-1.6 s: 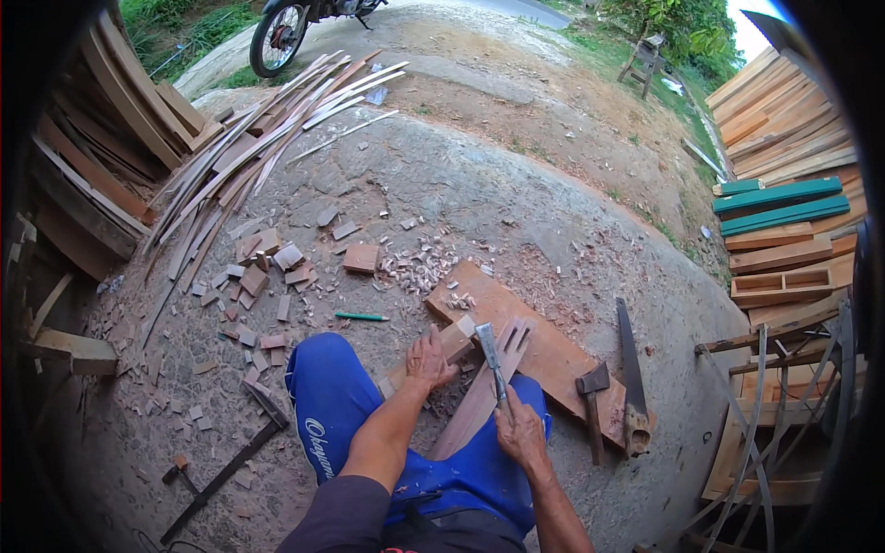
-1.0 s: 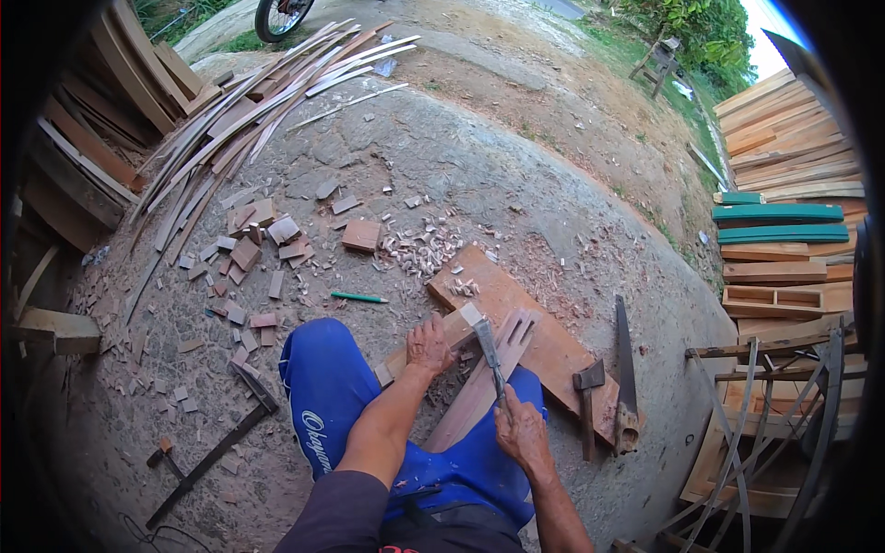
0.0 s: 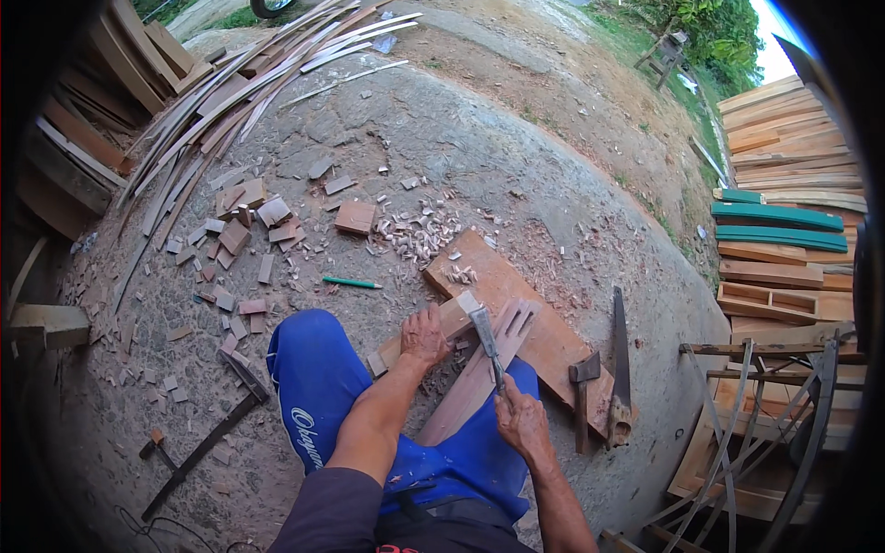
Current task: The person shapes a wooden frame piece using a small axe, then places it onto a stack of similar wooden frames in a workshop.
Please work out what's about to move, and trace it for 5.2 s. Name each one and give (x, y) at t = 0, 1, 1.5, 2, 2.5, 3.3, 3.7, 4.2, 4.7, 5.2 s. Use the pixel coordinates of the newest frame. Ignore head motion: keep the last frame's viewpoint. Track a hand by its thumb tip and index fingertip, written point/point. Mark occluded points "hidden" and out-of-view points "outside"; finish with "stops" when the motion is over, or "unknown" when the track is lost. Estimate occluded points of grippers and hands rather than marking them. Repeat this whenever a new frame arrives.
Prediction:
metal chisel with wooden handle: (496, 365) (497, 359) (497, 350) (487, 338) (549, 411) (535, 384) (502, 361) (494, 351) (508, 352) (519, 447)
short wooden block with tenons: (425, 333) (426, 327) (422, 327) (422, 329) (472, 312) (422, 326) (425, 328) (425, 332) (429, 328) (484, 347)
left hand: (449, 342)/(433, 309) (447, 338)/(433, 310) (446, 337)/(431, 310) (445, 339)/(432, 311) (471, 336)/(472, 294) (441, 339)/(431, 312) (443, 345)/(434, 313) (445, 345)/(436, 315) (444, 345)/(435, 316) (503, 344)/(501, 331)
right hand: (500, 402)/(509, 378) (501, 388)/(504, 366) (501, 379)/(505, 361) (492, 367)/(495, 346) (524, 447)/(535, 447) (518, 424)/(536, 398) (502, 396)/(509, 371) (499, 382)/(504, 362) (512, 383)/(522, 361) (509, 471)/(520, 467)

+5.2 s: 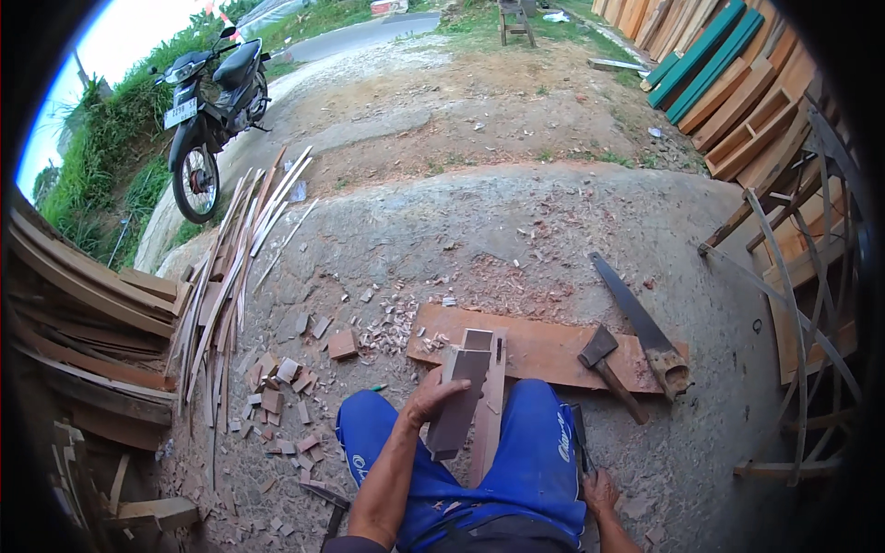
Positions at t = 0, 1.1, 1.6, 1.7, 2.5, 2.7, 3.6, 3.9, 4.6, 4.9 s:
short wooden block with tenons: (462, 393) (487, 384) (462, 342) (454, 340) (469, 331) (480, 326) (497, 324) (492, 340) stops
small axe with wooden handle: (606, 368) (606, 368) (606, 368) (606, 368) (597, 368) (586, 365) (541, 298) (527, 332) (530, 333) (530, 311)
left hand: (468, 383)/(476, 371) (464, 342)/(492, 350) (477, 352)/(468, 340) (468, 348)/(458, 334) (494, 346)/(487, 340) (503, 336)/(496, 339) (518, 335)/(506, 305) (521, 341)/(514, 316) (517, 341)/(508, 320) (515, 344)/(508, 320)
right hand: (587, 474)/(598, 466) (492, 425)/(492, 391) (499, 370)/(515, 331) (537, 366)/(550, 344) (594, 391)/(603, 377) (583, 390)/(587, 382) (563, 350)/(564, 303) (561, 358)/(551, 330) (562, 355)/(556, 331) (558, 348)/(558, 327)

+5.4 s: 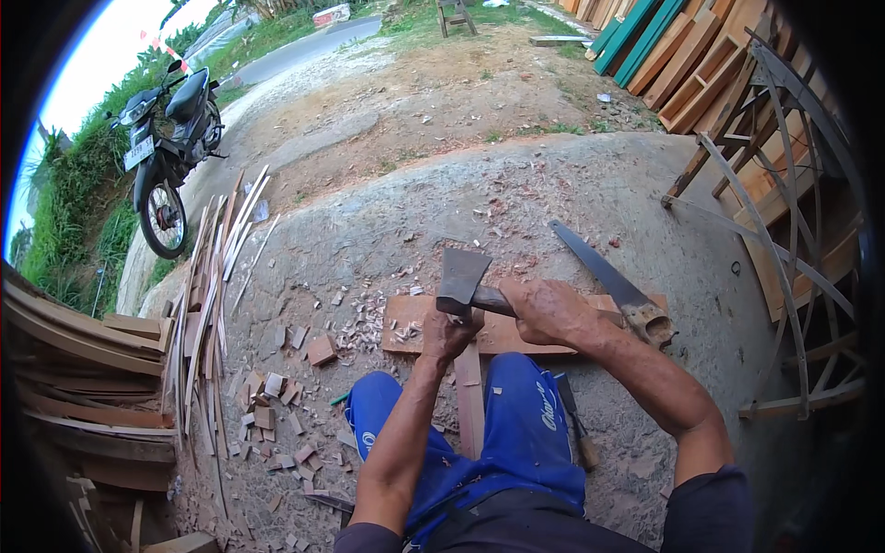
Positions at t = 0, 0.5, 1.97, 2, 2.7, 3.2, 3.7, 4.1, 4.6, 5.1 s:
short wooden block with tenons: (459, 321) (466, 325) (466, 389) (466, 390) (444, 362) (427, 301) (461, 277) (486, 260) (501, 242) (502, 248)
long pale wooden rail with mortise and end piece: (476, 408) (478, 414) (483, 487) (484, 490) (489, 453) (479, 505) (487, 533) (527, 498) (542, 463) (547, 520)
long reddish wooden beam: (463, 408) (467, 418) (470, 492) (471, 496) (473, 462) (459, 505) (474, 527) (515, 500) (529, 467) (533, 526)
small axe with wooden handle: (488, 297) (523, 290) (558, 340) (558, 341) (550, 345) (559, 335) stops
left hand: (482, 317)/(466, 297) (483, 374)/(454, 359) (482, 414)/(473, 404) (482, 416)/(473, 405) (485, 389)/(449, 381) (455, 369)/(426, 352) (488, 319)/(479, 315) (502, 308)/(495, 324) (522, 388)/(509, 384) (515, 391)/(521, 388)
right hand: (523, 315)/(520, 297) (535, 303)/(526, 282) (553, 371)/(552, 344) (554, 372)/(553, 345) (549, 369)/(552, 343) outside outside (513, 551)/(538, 546) (526, 532)/(557, 526) (523, 523)/(564, 515)

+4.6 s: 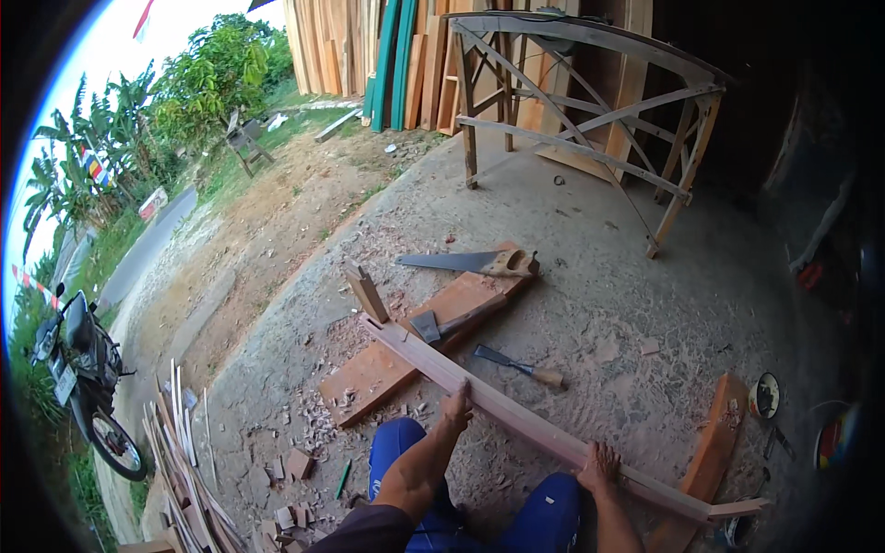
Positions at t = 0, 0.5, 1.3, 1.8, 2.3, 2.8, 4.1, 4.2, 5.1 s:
long pale wooden rail with mortise and end piece: (523, 413) (569, 444) (516, 425) (516, 425) (516, 425) (516, 425) (608, 452) (607, 452) (549, 398)
long reddish wooden beam: (516, 424) (548, 453) (444, 461) (512, 461) (456, 445) (667, 434) (680, 402) (685, 402) (669, 418)
left hand: (462, 382)/(456, 391) (452, 381)/(460, 381) (414, 407)/(406, 405) (482, 424)/(493, 430) (530, 526)/(544, 500) (551, 417)/(524, 390) (585, 355)/(563, 333) (602, 352)/(570, 329) (565, 380)/(573, 348)
right hand: (573, 473)/(590, 446) (560, 468)/(579, 431) (512, 546)/(506, 511) (583, 528)/(576, 511) outside/(559, 515) unknown

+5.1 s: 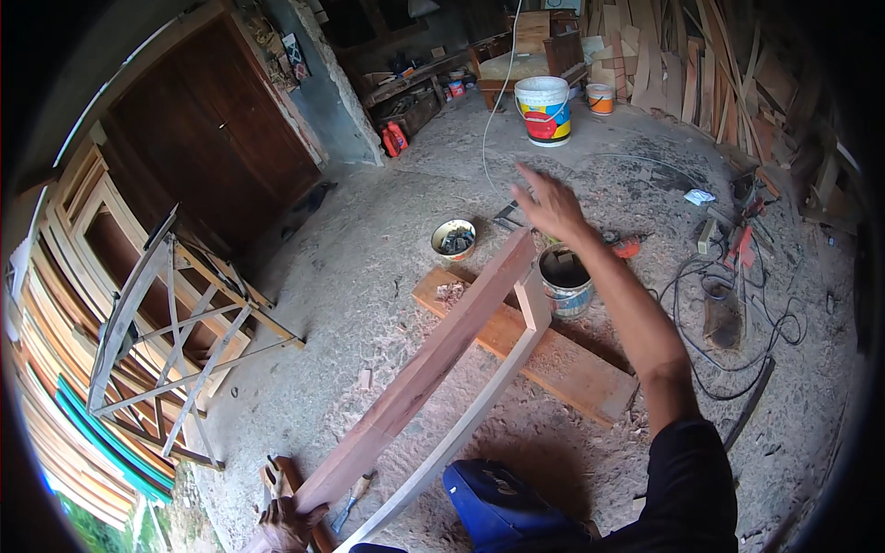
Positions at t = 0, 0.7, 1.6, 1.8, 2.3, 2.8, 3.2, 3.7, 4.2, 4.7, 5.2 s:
long reddish wooden beam: (391, 409) (339, 485) (300, 509) (279, 528) (258, 544) (255, 542) (238, 531) (235, 533) (232, 533) (229, 527) (221, 476)
left hand: (317, 509)/(291, 499) (345, 497)/(313, 496) outside outside outside outside outside outside outside outside outside
right hand: (518, 191)/(521, 165) (479, 269)/(493, 268) (326, 498)/(294, 477) (295, 524)/(265, 507) (291, 512)/(262, 495) (282, 513)/(258, 489) (273, 495)/(253, 467) (275, 492)/(254, 462) (272, 495)/(253, 462) (265, 485)/(247, 450) (270, 494)/(249, 461)

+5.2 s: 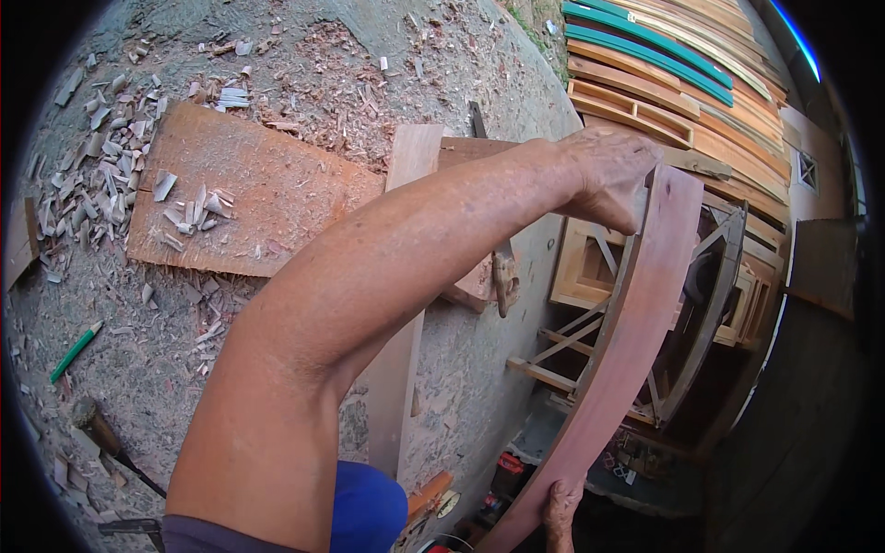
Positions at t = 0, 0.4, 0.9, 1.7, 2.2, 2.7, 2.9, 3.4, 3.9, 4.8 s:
long reddish wooden beam: (613, 380) (574, 419) (557, 474) (531, 468) (498, 425) (530, 393) (536, 375) (522, 423) (547, 474) (542, 474)
small axe with wooden handle: (451, 290) (451, 290) (451, 290) (451, 290) (400, 250) (482, 310) (519, 337) (604, 400) (660, 360) (708, 333)
left hand: (656, 218)/(651, 161) (684, 179)/(651, 91) (670, 273)/(627, 233) (611, 346)/(590, 258) (579, 321)/(575, 276) (597, 331)/(590, 264) (598, 316)/(584, 248) (585, 356)/(582, 289) (584, 452)/(567, 446) (574, 449)/(561, 446)
right hand: (560, 484)/(580, 457) (543, 494)/(573, 467) (512, 510)/(554, 476) (506, 533)/(522, 486) (408, 302)/(420, 263) (387, 308)/(393, 287) (457, 350)/(446, 332) (582, 423)/(579, 408) (639, 397)/(650, 369) (702, 359)/(703, 335)

